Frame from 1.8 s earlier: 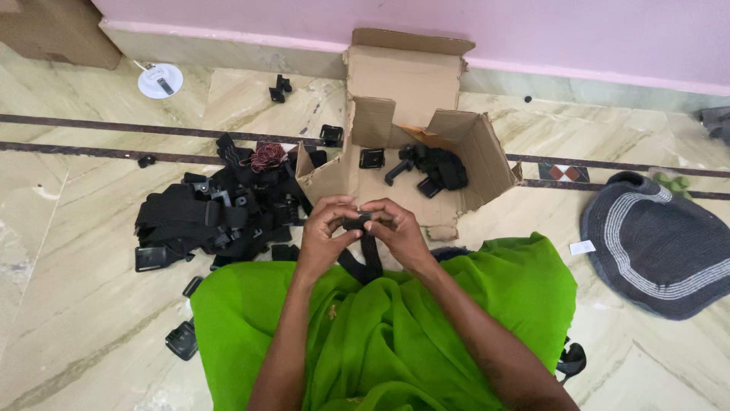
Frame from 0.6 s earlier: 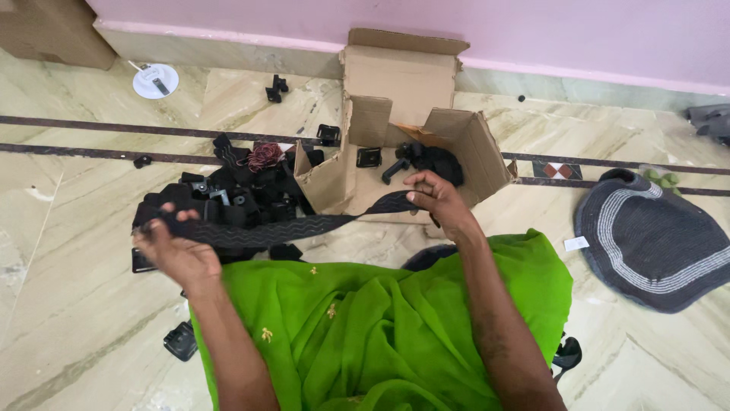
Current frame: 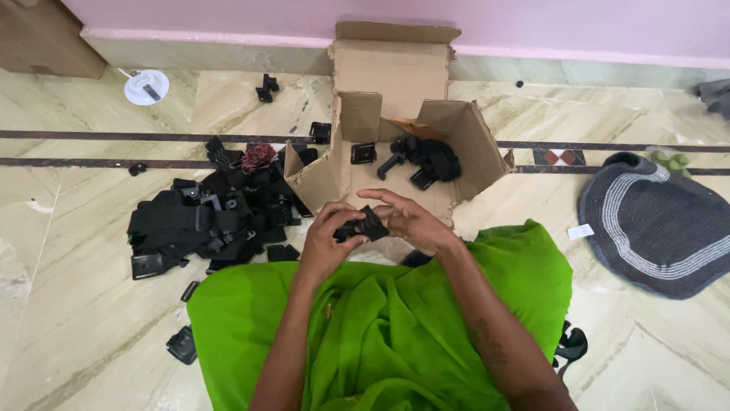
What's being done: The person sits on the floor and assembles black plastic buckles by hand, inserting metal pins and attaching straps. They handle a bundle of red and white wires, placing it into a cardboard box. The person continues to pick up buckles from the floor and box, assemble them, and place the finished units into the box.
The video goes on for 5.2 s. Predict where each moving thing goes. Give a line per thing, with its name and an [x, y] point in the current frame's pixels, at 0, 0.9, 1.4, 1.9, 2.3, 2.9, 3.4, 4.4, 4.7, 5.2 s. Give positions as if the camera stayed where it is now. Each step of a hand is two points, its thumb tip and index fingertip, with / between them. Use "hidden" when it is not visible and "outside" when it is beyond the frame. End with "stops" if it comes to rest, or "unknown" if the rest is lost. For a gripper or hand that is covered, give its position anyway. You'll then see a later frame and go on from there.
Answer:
black elastic strap with buckle: [363, 226] [348, 232] [349, 223] [348, 230] [351, 234] [354, 227] [358, 237] [368, 244] [367, 239] [372, 243]
left hand: [367, 242]/[362, 214] [342, 220]/[337, 201] [333, 212]/[325, 194] [342, 222]/[346, 212] [349, 232]/[350, 213] [354, 234]/[341, 209] [359, 237]/[348, 213] [344, 220]/[343, 207] [351, 222]/[348, 212] [376, 238]/[371, 221]
right hand: [389, 233]/[360, 196] [367, 216]/[366, 219] [373, 225]/[370, 222] [357, 223]/[359, 229] [362, 215]/[364, 226] [367, 211]/[360, 214] [363, 216]/[360, 215] [375, 200]/[370, 206] [388, 192]/[365, 198] [381, 195]/[364, 188]

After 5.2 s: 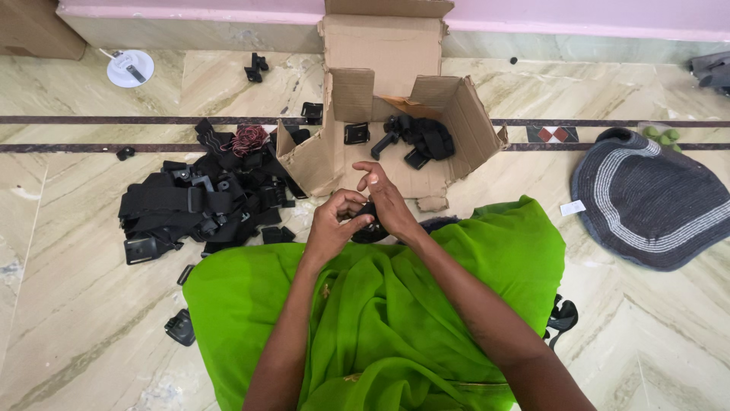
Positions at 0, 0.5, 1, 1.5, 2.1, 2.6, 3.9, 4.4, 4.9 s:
black elastic strap with buckle: [366, 225] [328, 204] [347, 185] [453, 168] [362, 147] stops
left hand: [370, 219]/[364, 202] [308, 200]/[302, 183] [327, 202]/[318, 194] [263, 196]/[264, 186] [295, 209]/[276, 185] [297, 212]/[286, 207] [305, 191]/[305, 188] [303, 190]/[297, 181] [316, 199]/[319, 188]
right hand: [373, 175]/[356, 169] [347, 221]/[330, 196] [354, 197]/[350, 160] [414, 162]/[429, 148] [377, 183]/[372, 172] [371, 197]/[366, 188] [344, 217]/[333, 207] [342, 211]/[338, 193] [350, 204]/[341, 189]

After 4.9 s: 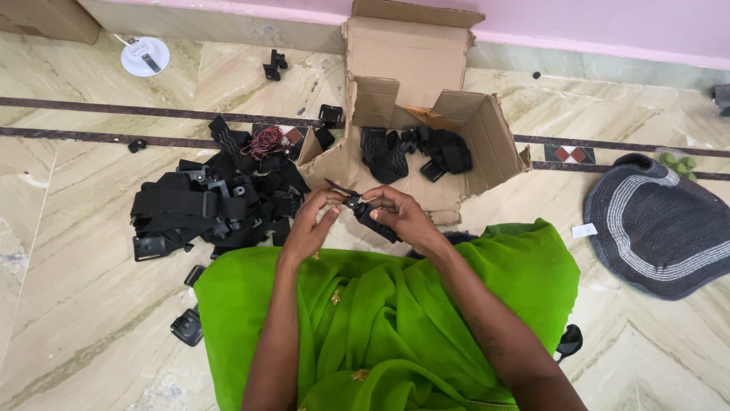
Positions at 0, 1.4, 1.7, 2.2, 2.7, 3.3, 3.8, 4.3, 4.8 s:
black mount plate with thumbscrew: [344, 194] [336, 217] [325, 232] [337, 205] [333, 205] [329, 220] [327, 217] [328, 216] [324, 211]
black phone holder clamp: [375, 221] [369, 223] [367, 227] [377, 215] [374, 213] [367, 216] [368, 215] [367, 218] [366, 209]
left hand: [336, 208]/[340, 196] [349, 216]/[326, 180] [320, 217]/[332, 209] [341, 242]/[347, 198] [349, 223]/[341, 198] [324, 194]/[320, 215] [317, 193]/[323, 217] [333, 216]/[325, 214] [334, 217]/[318, 210]
right hand: [370, 215]/[362, 199] [365, 228]/[357, 201] [363, 232]/[352, 205] [372, 215]/[370, 195] [368, 217]/[366, 197] [363, 225]/[356, 203] stops

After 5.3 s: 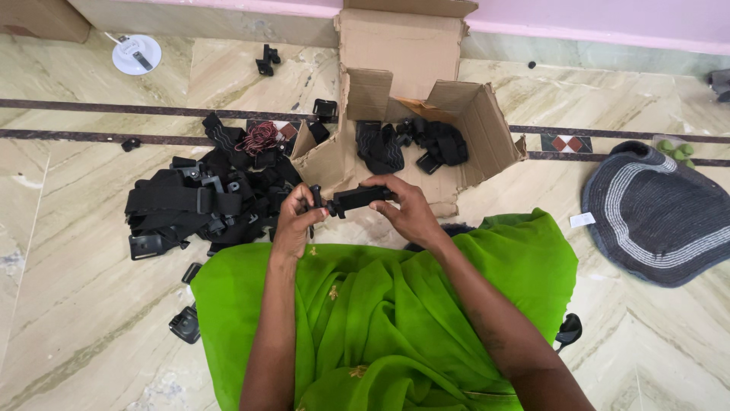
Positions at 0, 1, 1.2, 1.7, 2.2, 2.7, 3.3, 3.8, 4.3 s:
black mount plate with thumbscrew: [317, 205] [314, 204] [313, 203] [315, 206] [311, 201] [295, 199] [281, 215] [279, 212] [305, 226]
black phone holder clamp: [359, 199] [354, 201] [356, 197] [360, 205] [351, 193] [348, 228] [347, 222] [347, 207] [356, 223]
left hand: [326, 212]/[311, 206] [322, 213]/[306, 205] [321, 211]/[304, 204] [323, 215]/[307, 203] [321, 212]/[303, 203] [299, 204]/[285, 196] [271, 223]/[276, 198] [274, 219]/[271, 200] [308, 241]/[294, 219]
right hand: [372, 206]/[366, 185] [375, 202]/[372, 181] [372, 203]/[367, 181] [383, 177]/[373, 187] [379, 198]/[372, 190] [369, 193]/[359, 194] [348, 235]/[339, 222] [364, 213]/[347, 192] [378, 219]/[351, 208]

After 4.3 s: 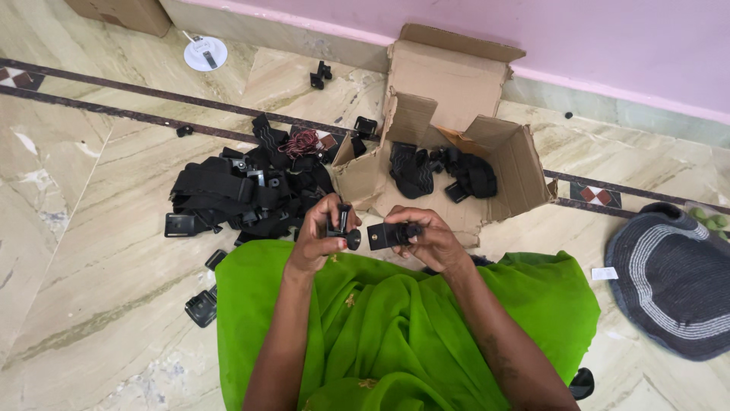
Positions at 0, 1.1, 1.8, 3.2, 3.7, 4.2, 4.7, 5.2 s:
black mount plate with thumbscrew: [343, 229] [347, 231] [346, 228] [345, 218] [349, 217] [346, 213] stops
black phone holder clamp: [392, 234] [391, 235] [392, 232] [390, 217] [395, 214] [390, 213] [390, 216] [390, 220]
left hand: [345, 243]/[334, 222] [353, 244]/[337, 227] [358, 239]/[338, 227] [359, 227]/[339, 218] [360, 227]/[343, 215] [354, 223]/[338, 211] stops
right hand: [412, 234]/[388, 220] [415, 244]/[387, 224] [418, 245]/[389, 224] [404, 212]/[398, 200] [409, 210]/[405, 200] [403, 223]/[409, 194] [396, 227]/[400, 206] [398, 209]/[401, 216]

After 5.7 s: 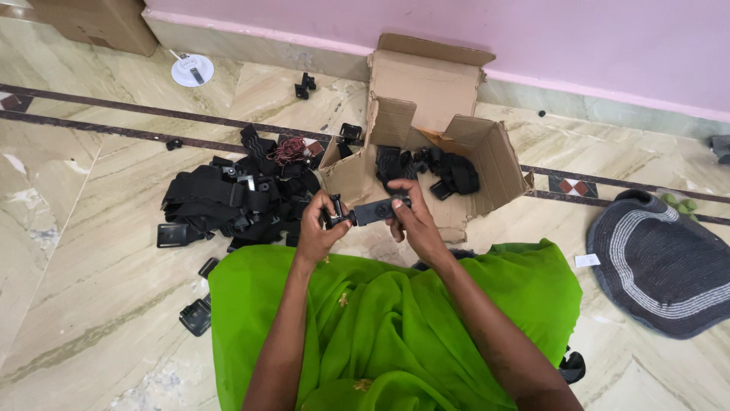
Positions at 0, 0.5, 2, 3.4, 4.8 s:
black phone holder clamp: [378, 211] [374, 210] [369, 198] [368, 210] [370, 205]
left hand: [349, 223]/[331, 214] [341, 223]/[326, 210] [337, 215]/[325, 209] stops
right hand: [397, 202]/[391, 188] [385, 217]/[382, 201] [395, 212]/[392, 180] [398, 206]/[392, 182] [388, 213]/[382, 196]

